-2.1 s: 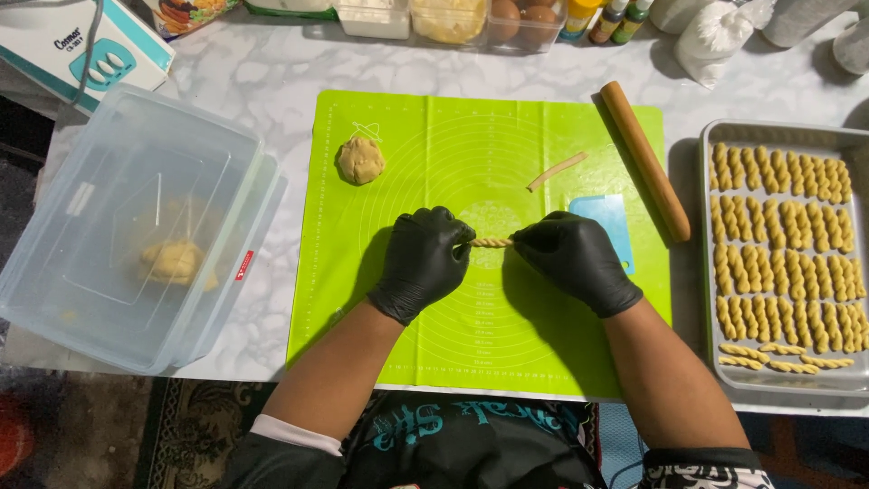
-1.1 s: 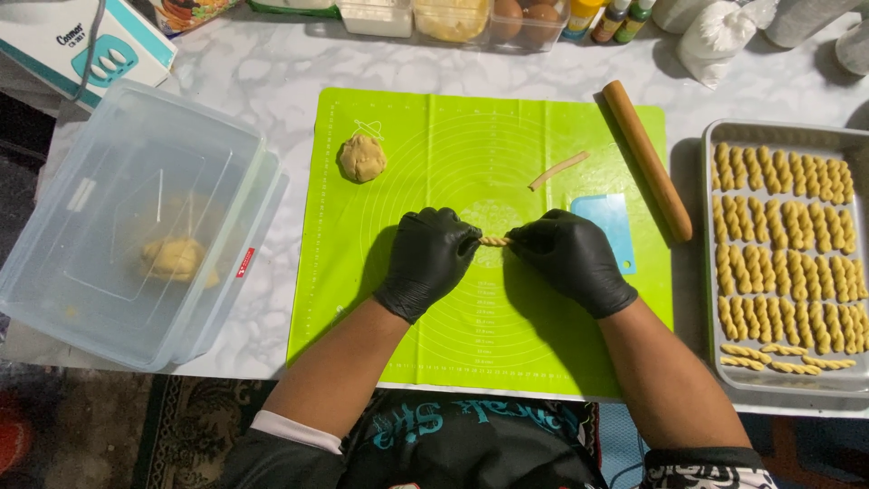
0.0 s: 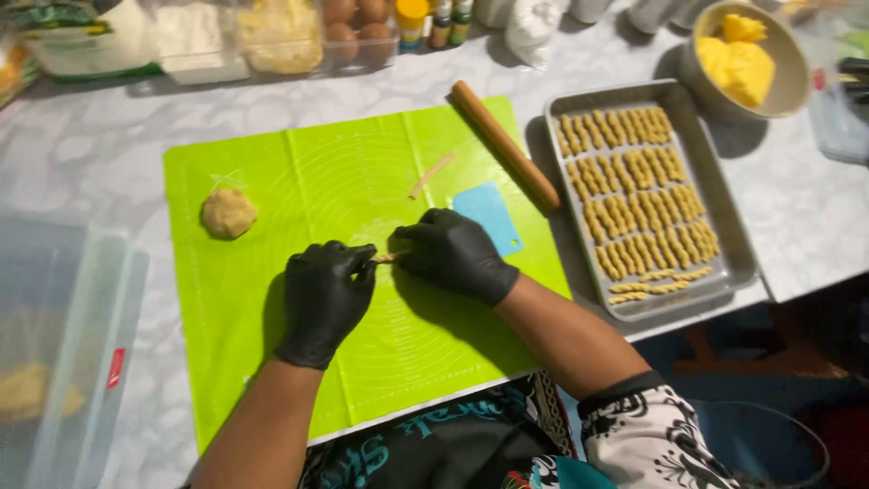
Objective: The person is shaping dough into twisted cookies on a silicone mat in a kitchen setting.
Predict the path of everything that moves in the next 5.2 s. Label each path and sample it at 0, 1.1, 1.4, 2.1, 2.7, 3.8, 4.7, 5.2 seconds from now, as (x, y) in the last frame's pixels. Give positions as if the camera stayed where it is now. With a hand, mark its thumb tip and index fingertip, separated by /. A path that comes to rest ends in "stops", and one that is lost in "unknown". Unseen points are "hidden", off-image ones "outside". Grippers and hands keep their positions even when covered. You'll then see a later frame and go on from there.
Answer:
twisted dough cookie: (384, 257) (404, 236) (538, 213) (707, 153) hidden (685, 164) stops
thin dough strip: (430, 174) (430, 174) (430, 174) (430, 174) (430, 174) (430, 174) (430, 174) (415, 199)
left hand: (369, 265)/(371, 257) (351, 259)/(359, 232) (351, 260)/(352, 237) (357, 257)/(356, 230) (359, 256)/(357, 228) (355, 258)/(356, 208) (351, 251)/(355, 209) (339, 258)/(341, 214)
right hand: (401, 261)/(396, 236) (406, 241)/(406, 241) (543, 195)/(527, 200) (701, 163)/(708, 153) (698, 149)/(705, 145) (702, 168)/(699, 167) (659, 145)/(653, 138) (421, 171)/(420, 153)

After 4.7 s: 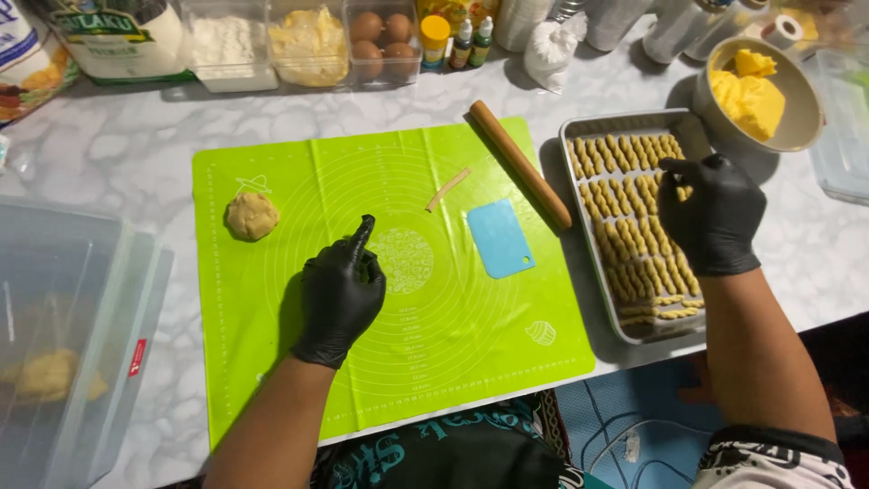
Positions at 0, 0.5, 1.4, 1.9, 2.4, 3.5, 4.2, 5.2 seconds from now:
thin dough strip: (447, 187) (429, 212) (395, 259) (399, 268) (398, 269) (397, 265) (388, 266) (398, 268)
left hand: (365, 259)/(372, 219) (354, 265)/(358, 223) (405, 280)/(400, 247) (394, 273)/(394, 263) (389, 279)/(388, 263) (394, 271)/(385, 275) stops
right hand: (671, 170)/(665, 163) (437, 184)/(436, 167) (407, 263)/(398, 251) (422, 270)/(415, 261) (429, 272)/(419, 263) (404, 279)/(398, 273) (393, 281)/(390, 277) (403, 275)/(403, 275)

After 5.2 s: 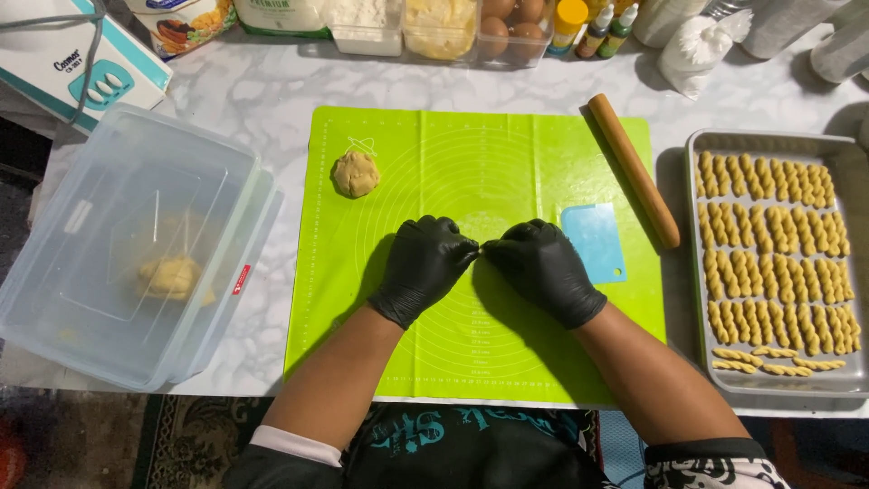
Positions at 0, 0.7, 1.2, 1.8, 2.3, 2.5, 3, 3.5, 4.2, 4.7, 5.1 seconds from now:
left hand: (476, 248)/(465, 255) (473, 250)/(465, 254) (472, 253)/(469, 253) (472, 257)/(469, 253) (472, 257)/(469, 253) (472, 258)/(468, 253) (471, 260)/(468, 255) (456, 260)/(453, 255) (464, 260)/(462, 254) (471, 256)/(467, 256) (476, 252)/(469, 257)
right hand: (486, 256)/(486, 256) (503, 256)/(497, 257) (506, 254)/(505, 255) (514, 252)/(514, 256) (519, 254)/(524, 256) (524, 253)/(530, 258) (533, 259)/(535, 258) (526, 258)/(528, 254) (517, 258)/(514, 254) (508, 257)/(506, 255) (502, 259)/(501, 258)

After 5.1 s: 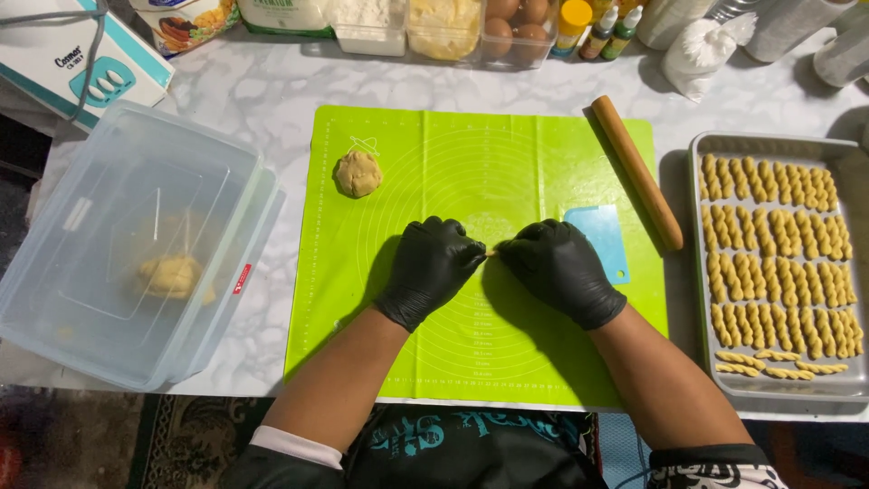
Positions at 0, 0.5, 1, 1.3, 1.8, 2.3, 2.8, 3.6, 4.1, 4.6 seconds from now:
left hand: (479, 252)/(472, 257) (485, 252)/(475, 256) (483, 255)/(475, 260) (484, 255)/(472, 260) (480, 256)/(472, 259) (484, 255)/(478, 258) (483, 253)/(477, 256) (465, 257)/(464, 257) (461, 257)/(459, 253) (459, 256)/(454, 252)
right hand: (505, 260)/(503, 259) (495, 259)/(496, 255) (489, 262)/(491, 257) (488, 259)/(491, 254) (491, 263)/(490, 257) (490, 261)/(491, 257) (496, 257)/(495, 254) (507, 254)/(506, 253) (523, 259)/(520, 250) (533, 259)/(532, 252)

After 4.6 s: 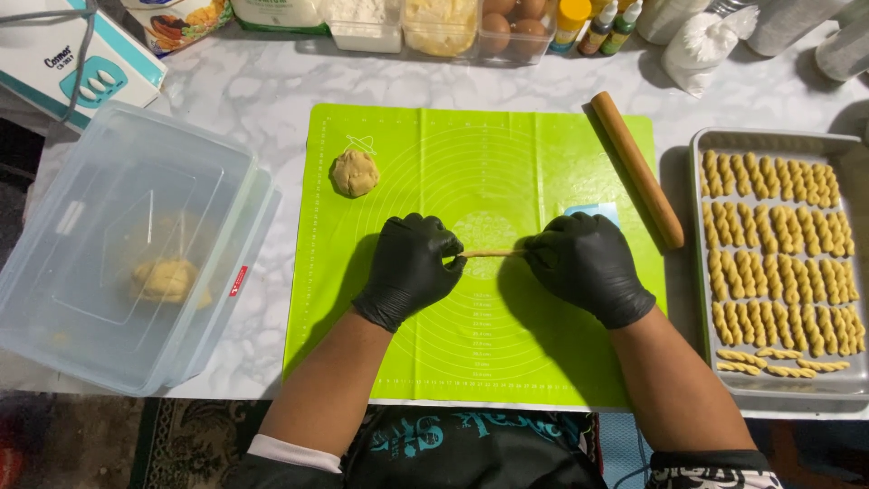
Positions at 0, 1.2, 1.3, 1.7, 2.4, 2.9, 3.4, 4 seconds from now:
left hand: (457, 256)/(453, 252) (466, 257)/(466, 256) (464, 257)/(463, 255) (475, 255)/(468, 258) (478, 255)/(470, 257) stops
right hand: (532, 259)/(532, 251) (525, 257)/(523, 251) (524, 258)/(523, 251) (511, 260)/(510, 257) (505, 259)/(508, 255) (503, 257)/(507, 254) stops

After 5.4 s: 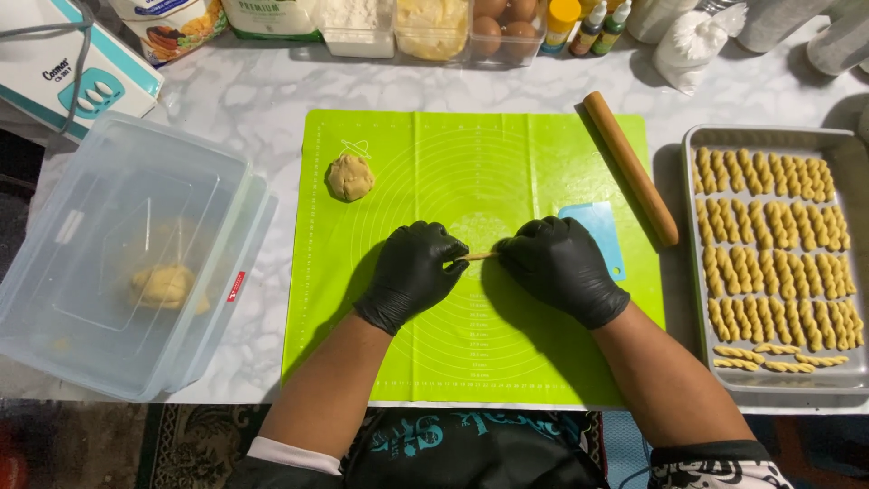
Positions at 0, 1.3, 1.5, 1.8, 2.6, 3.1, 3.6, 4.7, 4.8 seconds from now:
left hand: (461, 263)/(458, 259) (462, 261)/(461, 256) (463, 261)/(460, 259) (459, 258)/(456, 258) (460, 258)/(457, 258) (475, 257)/(471, 257) (484, 256)/(475, 258) (474, 253)/(463, 262) (472, 254)/(462, 262)
right hand: (499, 255)/(498, 254) (521, 261)/(520, 252) (523, 260)/(522, 255) (529, 263)/(530, 255) (522, 267)/(526, 254) (498, 260)/(504, 255) (488, 264)/(497, 258) (500, 257)/(502, 257) (499, 256)/(501, 257)

